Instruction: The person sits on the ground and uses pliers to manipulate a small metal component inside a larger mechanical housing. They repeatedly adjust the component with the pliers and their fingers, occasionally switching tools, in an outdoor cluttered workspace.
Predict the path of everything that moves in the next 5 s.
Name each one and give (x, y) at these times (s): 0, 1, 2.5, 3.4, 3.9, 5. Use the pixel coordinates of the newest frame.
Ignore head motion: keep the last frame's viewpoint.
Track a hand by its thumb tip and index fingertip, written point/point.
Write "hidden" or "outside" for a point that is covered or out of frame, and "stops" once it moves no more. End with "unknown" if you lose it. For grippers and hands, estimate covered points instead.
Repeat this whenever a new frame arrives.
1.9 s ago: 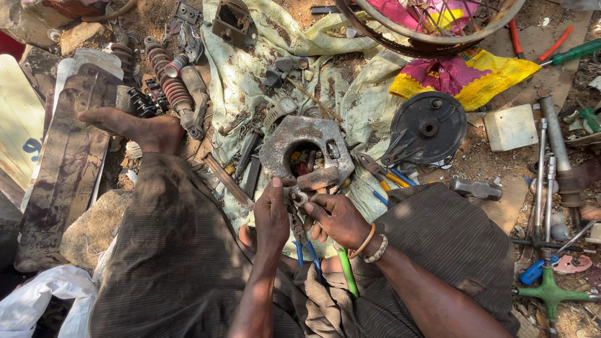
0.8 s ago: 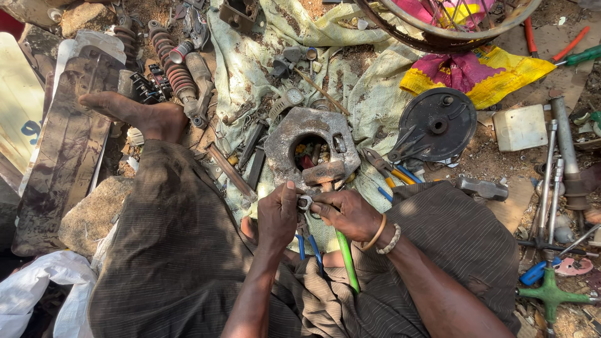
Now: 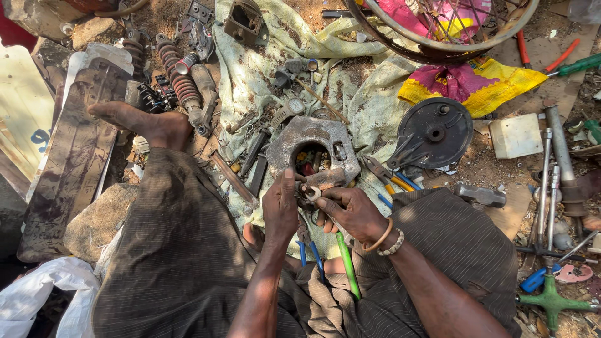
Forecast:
small rusty metal component: (304, 192) (300, 226) (301, 230) (296, 197) (303, 206) (304, 196)
small silver open-end wrench: (319, 201) (314, 226) (310, 231) (314, 212) (313, 209) (314, 206)
left hand: (287, 173)/(302, 184) (306, 205)/(305, 225) (309, 216)/(305, 227) (279, 175)/(298, 186) (296, 185)/(304, 204) (285, 184)/(301, 185)
right hand: (317, 203)/(311, 205) (317, 227)/(337, 234) (322, 225)/(325, 228) (308, 206)/(305, 212) (313, 215)/(319, 220) (310, 204)/(312, 212)

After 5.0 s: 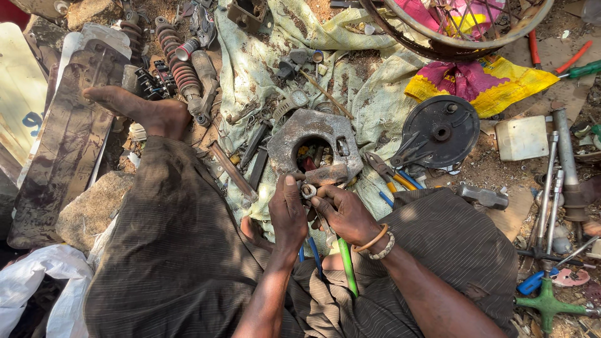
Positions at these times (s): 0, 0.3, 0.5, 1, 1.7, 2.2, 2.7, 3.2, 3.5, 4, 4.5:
small rusty metal component: (306, 192) (308, 194) (307, 192) (312, 214) (302, 195) (301, 194) (304, 198) (304, 199) (302, 210) (297, 207) (299, 199)
small silver open-end wrench: (316, 203) (317, 199) (317, 199) (322, 218) (320, 221) (314, 209) (315, 210) (317, 206) (318, 211) (319, 206) (313, 205)
left hand: (288, 180)/(304, 181) (290, 178)/(306, 185) (288, 176)/(305, 183) (304, 201)/(299, 223) (280, 178)/(300, 177) (279, 182)/(300, 178) (286, 181)/(304, 183) (294, 176)/(310, 178) (295, 183)/(305, 190) (284, 184)/(300, 185) (285, 184)/(298, 185)
right hand: (312, 201)/(313, 209) (317, 199)/(318, 199) (316, 200)/(313, 202) (327, 220)/(331, 217) (314, 211)/(311, 215) (313, 209)/(314, 215) (314, 212)/(313, 210) (315, 209)/(315, 209) (315, 213)/(317, 210) (313, 211)/(320, 208) (311, 214)/(318, 214)

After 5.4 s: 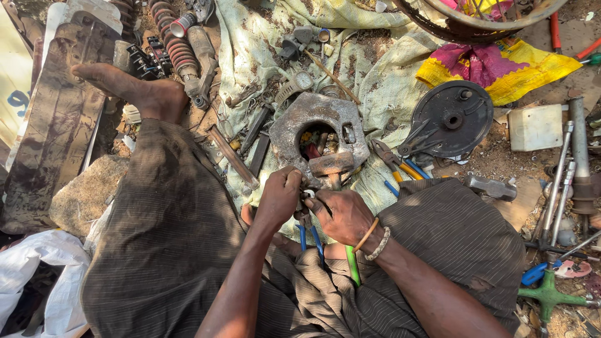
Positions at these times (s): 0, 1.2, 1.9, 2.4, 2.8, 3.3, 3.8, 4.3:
small rusty metal component: (301, 198) (300, 183) (296, 196) (299, 188) (306, 198) (300, 190) (301, 218) (290, 188)
small silver open-end wrench: (312, 197) (311, 191) (309, 202) (308, 195) (315, 203) (309, 199) (307, 223) (300, 198)
left hand: (296, 170)/(299, 187) (282, 166)/(297, 168) (284, 169)/(297, 179) (281, 176)/(299, 178) (295, 181)/(301, 199) (279, 172)/(296, 176) (309, 196)/(309, 210) (275, 169)/(291, 174)
right hand: (307, 205)/(318, 208) (307, 193)/(311, 204) (309, 205)/(316, 206) (309, 199)/(315, 207) (314, 210)/(323, 210) (308, 201)/(311, 212) (311, 225)/(327, 225) (302, 201)/(310, 214)

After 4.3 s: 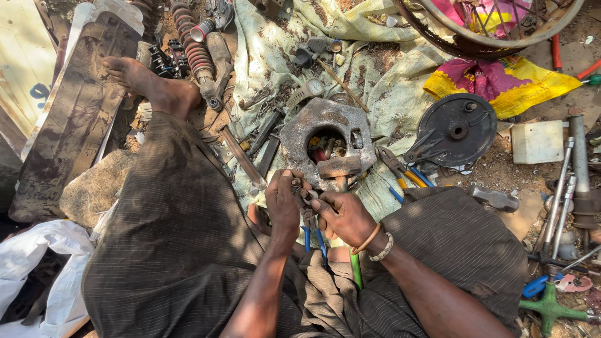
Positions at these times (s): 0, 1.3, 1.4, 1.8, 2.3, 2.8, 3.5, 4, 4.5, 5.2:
small rusty metal component: (300, 192) (301, 190) (300, 190) (309, 191) (309, 221) (303, 196) (328, 224) (345, 238) (397, 236) (440, 241)
small silver open-end wrench: (312, 201) (316, 201) (315, 201) (320, 199) (316, 227) (392, 152) outside stops
hammer with green handle: (353, 245) (353, 245) (353, 245) (353, 245) (353, 245) (353, 245) (353, 245) (353, 245) (353, 245) (349, 207)
blue-handled pincers: (313, 235) (313, 235) (313, 235) (313, 235) (313, 235) (313, 235) (313, 235) (313, 235) (331, 224) (355, 211)
left hand: (287, 172)/(302, 177) (287, 171)/(302, 175) (287, 172)/(301, 175) (291, 179)/(304, 177) (310, 201)/(308, 213) (288, 169)/(305, 182) (326, 237)/(321, 218) (320, 241)/(322, 228) (341, 215)/(335, 213) (364, 183)/(347, 169)
right hand: (312, 205)/(318, 218) (316, 206)/(320, 211) (315, 205)/(317, 211) (316, 202)/(316, 209) (321, 222)/(327, 224) (388, 150)/(396, 142) (352, 215)/(340, 201) (355, 216)/(352, 200) (419, 232)/(403, 216) (469, 243)/(440, 217)

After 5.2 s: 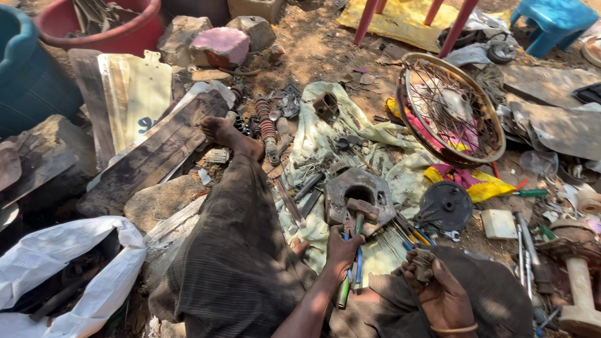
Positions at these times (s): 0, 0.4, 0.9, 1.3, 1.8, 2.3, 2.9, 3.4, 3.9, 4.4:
small rusty metal component: (422, 266) (415, 261) (470, 271) (595, 329) (565, 308) (530, 281) (509, 272) (379, 220) (352, 212) (363, 228)
hammer with green handle: (353, 252) (286, 194) (292, 183) stops
blue-handled pincers: (354, 260) (334, 222) (308, 173) stops
left hand: (363, 238)/(349, 230) (318, 170)/(309, 163) outside outside outside outside (339, 296)/(337, 280) (346, 212)/(347, 204) (349, 210)/(348, 205) (356, 228)/(360, 217)
right hand: (440, 262)/(420, 251) (427, 248)/(407, 243) (498, 280)/(468, 259) outside/(590, 299) outside/(569, 281) (571, 292)/(535, 264) (541, 278)/(512, 255) (395, 218)/(388, 209) (359, 213)/(361, 204) (371, 229)/(373, 221)

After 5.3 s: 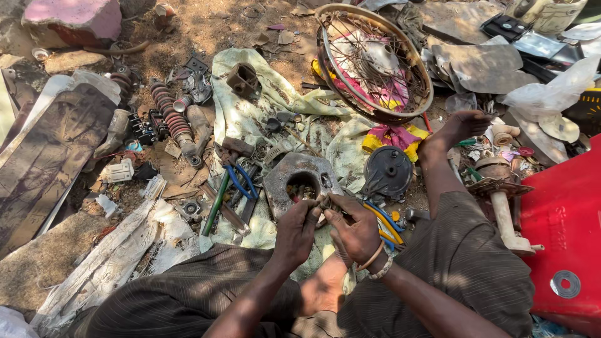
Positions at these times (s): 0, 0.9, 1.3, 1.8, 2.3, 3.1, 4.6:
small rusty metal component: (321, 207) (314, 206) (307, 213) (310, 214) (306, 214) (304, 223) (272, 215)
yellow-handled pliers: (383, 226) (383, 226) (383, 226) (383, 226) (383, 226) (383, 226) (364, 214)
left hand: (320, 210)/(317, 207) (312, 209)/(307, 206) (305, 211)/(300, 207) (305, 214)/(296, 214) (297, 218)/(294, 208) (287, 203)/(302, 209) (258, 198)/(280, 201)
right hand: (327, 216)/(329, 198) (318, 216)/(321, 199) (315, 217)/(314, 204) (308, 229)/(310, 206) (314, 228)/(311, 203) (330, 217)/(338, 205) (371, 240)/(381, 215)

